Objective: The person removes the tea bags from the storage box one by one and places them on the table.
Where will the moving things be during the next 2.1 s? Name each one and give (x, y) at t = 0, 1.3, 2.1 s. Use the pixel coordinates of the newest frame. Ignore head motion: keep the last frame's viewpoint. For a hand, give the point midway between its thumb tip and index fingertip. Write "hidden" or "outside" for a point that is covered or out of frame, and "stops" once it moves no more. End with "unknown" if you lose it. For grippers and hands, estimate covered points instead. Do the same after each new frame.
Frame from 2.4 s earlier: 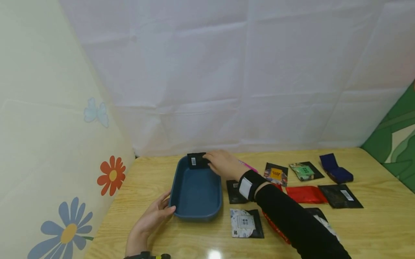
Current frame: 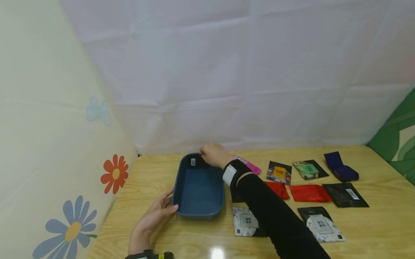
black tea bag with barcode: (198, 161) (231, 182) (274, 207)
right hand: (209, 155) (247, 176) (287, 195)

